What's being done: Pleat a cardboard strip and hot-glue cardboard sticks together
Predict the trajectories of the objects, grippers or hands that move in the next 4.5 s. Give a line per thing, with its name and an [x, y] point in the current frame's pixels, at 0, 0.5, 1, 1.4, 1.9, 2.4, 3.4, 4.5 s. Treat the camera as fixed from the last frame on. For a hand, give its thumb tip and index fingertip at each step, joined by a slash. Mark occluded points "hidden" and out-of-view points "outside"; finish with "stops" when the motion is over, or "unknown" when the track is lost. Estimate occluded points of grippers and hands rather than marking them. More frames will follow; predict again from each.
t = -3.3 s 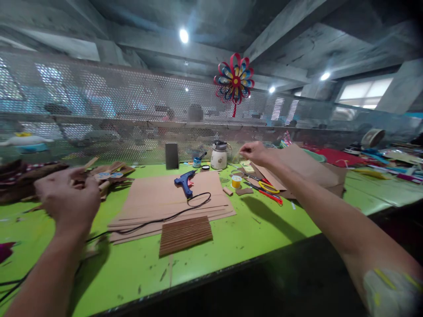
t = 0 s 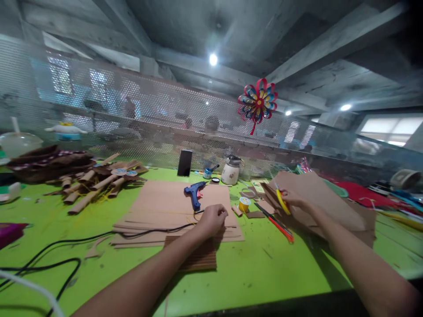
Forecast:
scissors with red and yellow handles: [280, 201] [303, 231] [280, 245] [270, 240] [270, 240] [270, 241] [271, 240] [289, 264]
length of yellow thread: [182, 213] [183, 214] [182, 214] [181, 215] [182, 215] [183, 215] [231, 205] [240, 202]
left hand: [213, 216]/[215, 220] [215, 216]/[214, 220] [216, 217]/[215, 221] [216, 223]/[217, 224] [223, 223]/[217, 226] [219, 227]/[217, 229] [220, 195]/[218, 199] [227, 202]/[223, 206]
right hand: [263, 194]/[263, 195] [275, 225]/[274, 228] [256, 251]/[262, 262] [246, 244]/[254, 256] [244, 243]/[255, 254] [244, 243]/[257, 258] [262, 248]/[254, 237] [239, 200]/[232, 203]

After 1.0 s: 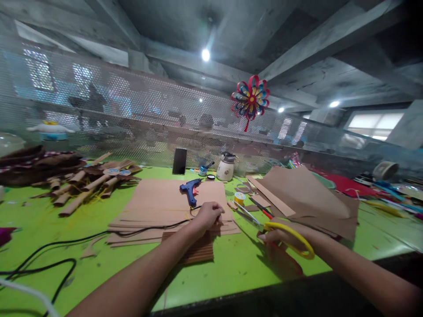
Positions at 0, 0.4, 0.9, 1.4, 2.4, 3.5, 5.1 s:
scissors with red and yellow handles: [271, 233] [262, 229] [262, 230] [262, 231] [264, 231] [279, 250] [279, 250]
length of yellow thread: [178, 210] [177, 212] [178, 211] [179, 211] [225, 199] [233, 196] [205, 198]
left hand: [212, 212]/[211, 216] [212, 217]/[212, 219] [218, 217]/[213, 221] [215, 221]/[213, 223] [215, 190]/[213, 194] [222, 196]/[218, 201] [163, 176]/[164, 174]
right hand: [249, 242]/[256, 250] [240, 235]/[248, 246] [238, 234]/[249, 244] [238, 235]/[250, 247] [256, 238]/[248, 228] [233, 193]/[227, 197] unknown

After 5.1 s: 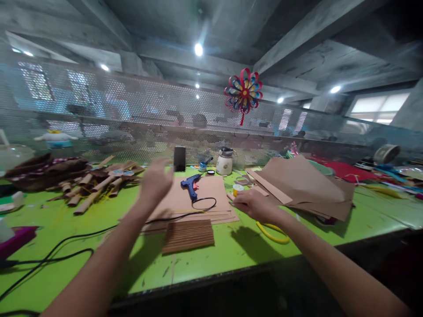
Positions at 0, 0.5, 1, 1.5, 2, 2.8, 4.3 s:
scissors with red and yellow handles: [268, 229] [268, 229] [268, 229] [263, 219] [283, 234] [283, 245] [284, 238]
length of yellow thread: [202, 189] [231, 204] [238, 212] [229, 210] [229, 206] [228, 207] [240, 229]
left hand: [160, 172]/[162, 170] [222, 204]/[218, 210] [220, 215]/[216, 220] [217, 208]/[215, 213] [215, 204]/[213, 207] [215, 205]/[213, 209] [229, 223]/[225, 228]

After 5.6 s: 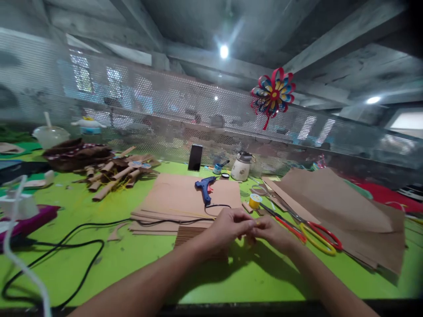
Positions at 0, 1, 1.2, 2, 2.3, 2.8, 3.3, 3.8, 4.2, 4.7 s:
length of yellow thread: [251, 229] [204, 215] [204, 214] [206, 216] [207, 214] [202, 217] [200, 253] [200, 259] stops
left hand: [245, 225]/[246, 229] [175, 217]/[177, 216] [176, 217]/[178, 217] [187, 204]/[183, 207] [188, 203]/[184, 206] [181, 210]/[176, 213] [158, 257]/[154, 267] stops
right hand: [236, 234]/[237, 245] [205, 223]/[204, 225] [207, 221]/[205, 224] [210, 214]/[208, 218] [213, 212]/[213, 216] [205, 220]/[201, 224] [219, 256]/[214, 258] [226, 262]/[219, 264] [231, 265]/[223, 271] [235, 262]/[225, 262]

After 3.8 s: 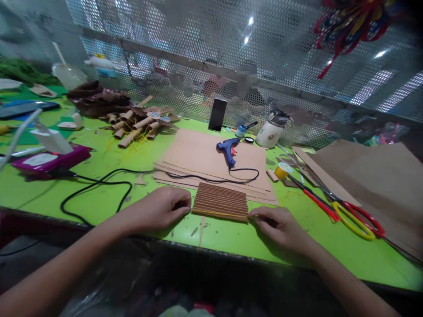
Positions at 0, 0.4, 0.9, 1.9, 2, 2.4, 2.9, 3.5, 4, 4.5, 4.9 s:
pleated brown paper strip: [221, 203] [221, 203] [221, 203] [221, 203] [222, 203] [218, 201] [231, 189] [226, 194] [226, 192] [228, 192] [242, 176]
left hand: [177, 209]/[171, 215] [177, 210]/[169, 215] [177, 208]/[171, 214] [163, 200]/[166, 200] [163, 194]/[166, 195] [171, 188]/[175, 189] [197, 206]/[199, 206] [214, 206]/[214, 201] [213, 189]/[209, 199] [213, 187]/[212, 195] [241, 187]/[242, 186]
right hand: [246, 224]/[237, 223] [250, 227]/[240, 230] [255, 225]/[243, 223] [237, 221]/[227, 198] [221, 229]/[214, 193] [215, 216]/[207, 192] [219, 207]/[212, 190] [217, 213]/[206, 199] [218, 208]/[207, 195] [225, 202]/[215, 193] [237, 188]/[238, 174]

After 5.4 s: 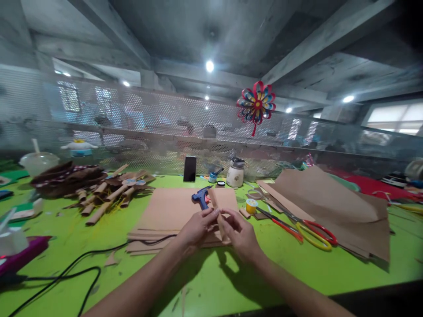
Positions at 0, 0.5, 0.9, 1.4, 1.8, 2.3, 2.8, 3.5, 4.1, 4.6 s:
pleated brown paper strip: [218, 215] [218, 225] [217, 229] [218, 229] [222, 232] [227, 232] [224, 229] [222, 227] stops
left hand: [210, 212]/[211, 215] [209, 219]/[214, 225] [211, 223]/[213, 232] [208, 225]/[214, 238] [211, 229]/[220, 238] [215, 231]/[226, 238] [213, 227]/[214, 245] [212, 227]/[213, 243] [213, 225]/[213, 245] [218, 230]/[212, 244]
right hand: [211, 221]/[208, 214] [211, 208]/[214, 200] [211, 222]/[212, 199] [211, 222]/[211, 207] [225, 203]/[216, 202] [228, 206]/[224, 215] [221, 210]/[222, 217] [219, 218]/[212, 210] [215, 228]/[209, 218] [217, 225]/[209, 218]

